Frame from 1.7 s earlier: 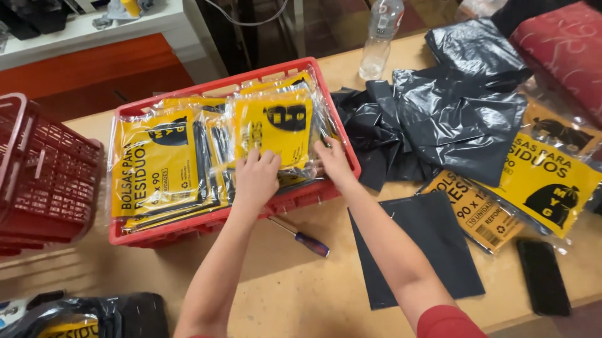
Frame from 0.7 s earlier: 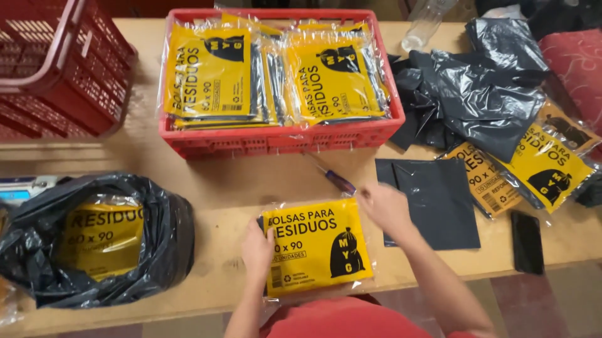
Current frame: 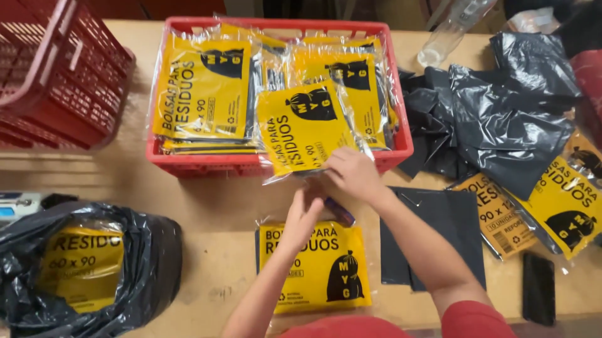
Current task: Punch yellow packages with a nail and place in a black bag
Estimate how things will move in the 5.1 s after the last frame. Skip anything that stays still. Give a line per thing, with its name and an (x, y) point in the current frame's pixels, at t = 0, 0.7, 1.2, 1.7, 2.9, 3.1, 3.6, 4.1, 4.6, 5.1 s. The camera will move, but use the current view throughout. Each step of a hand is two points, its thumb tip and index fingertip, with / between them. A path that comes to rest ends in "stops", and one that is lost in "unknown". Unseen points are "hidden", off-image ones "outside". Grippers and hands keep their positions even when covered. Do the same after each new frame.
bunch of yellow packages: (305, 129) (308, 266) (315, 262) (313, 267) (315, 264) (314, 262) (315, 265) stops
metal nail: (409, 198) (409, 198) (409, 198) (409, 198) (287, 233) (286, 235) (287, 238) (281, 227) (268, 226) (270, 227)
left hand: (322, 197)/(313, 184) (275, 277)/(274, 266) (273, 247)/(269, 255) (266, 249)/(263, 252) (266, 225)/(255, 229) (263, 227)/(255, 223) (264, 225)/(255, 224) (258, 228)/(261, 227) stops
right hand: (326, 171)/(330, 169) (308, 252)/(334, 243) (362, 260)/(369, 265) (389, 228)/(390, 224) (294, 239)/(283, 234) (292, 241)/(285, 237) (293, 241)/(288, 242) (283, 230)/(284, 230) (271, 232)/(273, 231) (273, 233)/(277, 229)

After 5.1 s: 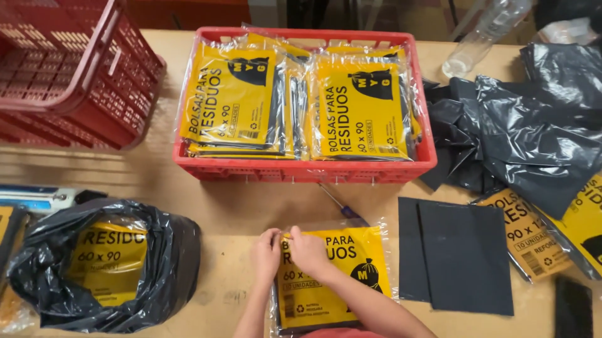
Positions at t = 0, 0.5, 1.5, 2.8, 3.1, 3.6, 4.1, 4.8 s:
bunch of yellow packages: (332, 279) (325, 275) (311, 277) (311, 277) (311, 277) hidden hidden hidden
bunch of yellow packages: (360, 108) (360, 108) (362, 95) (392, 176) (375, 314) (332, 309) (327, 289) (331, 275)
metal nail: (286, 234) (394, 201) (395, 207) (395, 207) (395, 207) (395, 207) (395, 207) (397, 198)
left hand: (278, 235)/(281, 232) (280, 232)/(277, 224) (357, 134)/(363, 131) (389, 162)/(383, 163) outside (260, 296)/(268, 266) (295, 266)/(290, 264) (279, 238)/(278, 233)
right hand: (289, 241)/(293, 237) (395, 200)/(399, 204) (398, 142)/(402, 141) (440, 129)/(428, 128) (375, 184)/(353, 187) (396, 295)/(386, 266) (379, 256)/(377, 255) (393, 205)/(400, 203)

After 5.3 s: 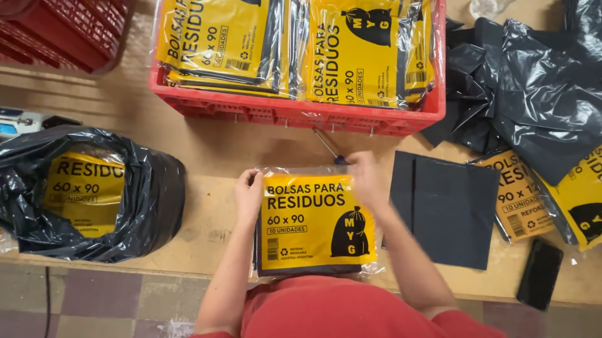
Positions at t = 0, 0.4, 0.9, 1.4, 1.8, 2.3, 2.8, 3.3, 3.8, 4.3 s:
bunch of yellow packages: (317, 223) (315, 223) (315, 222) (314, 223) (315, 221) (324, 202) stops
bunch of yellow packages: (355, 54) (355, 54) (355, 54) (355, 54) (355, 54) (355, 54) (355, 49) (364, 45) (394, 11) (337, 201)
metal nail: (344, 161) (264, 175) (262, 174) (326, 147) (381, 156) (381, 162) stops
left hand: (264, 176)/(264, 173) (262, 176)/(263, 171) (260, 178)/(263, 174) (271, 180)/(269, 177) (265, 173)/(259, 167) (335, 116)/(329, 99) (367, 89)/(335, 76) (356, 90)/(330, 69) (336, 123)/(318, 94) (293, 226)/(282, 220)
right hand: (352, 168)/(351, 159) (270, 178)/(269, 174) (264, 180)/(264, 176) (326, 158)/(327, 156) (384, 171)/(380, 150) (387, 97)/(388, 100) (373, 20)/(384, 2) (377, 9)/(384, 10) outside (415, 199)/(411, 191)

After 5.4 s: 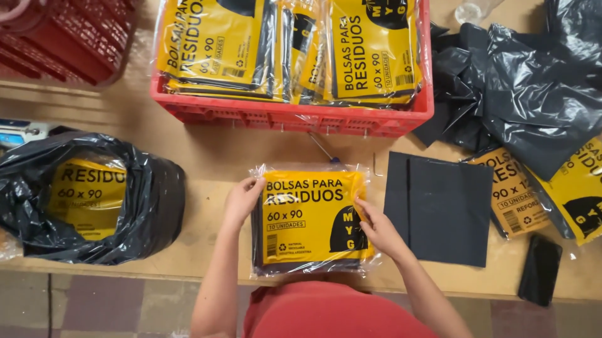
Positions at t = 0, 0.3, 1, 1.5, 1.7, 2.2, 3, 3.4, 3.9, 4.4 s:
bunch of yellow packages: (213, 39) (213, 39) (213, 39) (213, 39) (213, 39) (213, 39) (213, 39) (213, 39) (213, 39) (216, 21)
metal nail: (374, 163) (374, 163) (384, 166) (360, 162) (276, 171) (263, 176) (262, 177) (273, 178) (381, 160) (385, 158)
left hand: (270, 180)/(266, 183) (259, 181)/(262, 181) (261, 173)/(260, 178) (260, 177)/(260, 175) (255, 176)/(257, 173) (255, 177)/(259, 174) (257, 179)/(260, 177) (268, 178)/(264, 177) (264, 176)/(260, 178) (237, 78)/(237, 64)
right hand: (361, 223)/(353, 197) (364, 216)/(360, 202) (386, 176)/(388, 164) (368, 161)/(360, 161) (291, 175)/(277, 169) (267, 180)/(270, 177) (263, 182)/(268, 182) (274, 182)/(278, 182) (378, 164)/(379, 158) (312, 105)/(308, 104)

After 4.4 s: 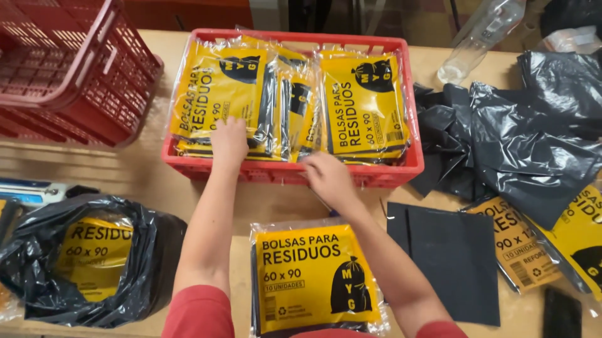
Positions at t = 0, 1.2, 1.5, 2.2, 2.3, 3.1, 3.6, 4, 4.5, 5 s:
bunch of yellow packages: (221, 94) (218, 105) (225, 145) (249, 262) (255, 288) (310, 289) (306, 290) (311, 284) (310, 281) (311, 287)
left hand: (239, 141)/(240, 129) (240, 143)/(240, 147) (182, 139)/(197, 156) (232, 283)/(237, 242) (228, 298)/(230, 251) (268, 275)/(256, 263) (264, 261)/(255, 255) (267, 240)/(259, 248) (253, 244)/(252, 240) (252, 237)/(256, 243)
right hand: (306, 167)/(303, 166) (247, 133)/(250, 138) (222, 186)/(232, 188) (294, 232)/(291, 214) (314, 237)/(300, 239) (369, 271)/(374, 278) (364, 279)/(365, 279) (355, 281)/(361, 278) (386, 223)/(391, 216) (386, 217)/(395, 216)

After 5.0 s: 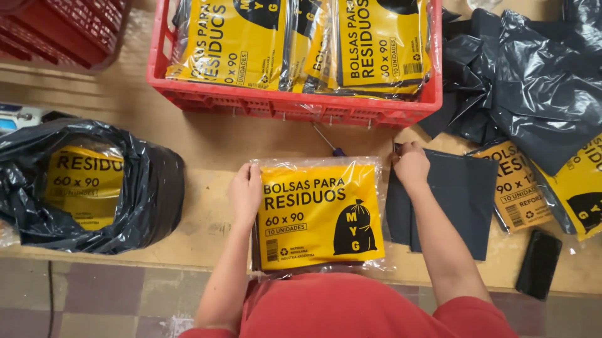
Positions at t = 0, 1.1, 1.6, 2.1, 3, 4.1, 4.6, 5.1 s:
bunch of yellow packages: (320, 216) (318, 218) (317, 218) (320, 215) (322, 214) (334, 198) stops
bunch of yellow packages: (381, 42) (381, 42) (381, 42) (381, 42) (381, 42) (381, 20) (358, 30) (341, 20)
metal nail: (394, 148) (267, 176) (268, 174) (299, 168) hidden (393, 165) hidden hidden
left hand: (258, 167)/(261, 174) (260, 175)/(261, 171) (261, 177)/(265, 174) (275, 175)/(269, 171) (281, 161)/(261, 151) (351, 66)/(338, 67) (319, 72)/(303, 64) (313, 42)/(296, 46)
right hand: (392, 155)/(402, 154) (272, 180)/(273, 178) (269, 177)/(272, 177) (298, 174)/(302, 173) (354, 99)/(353, 98) (414, 28)/(428, 14) (368, 46)/(382, 30) (346, 61)/(349, 58)

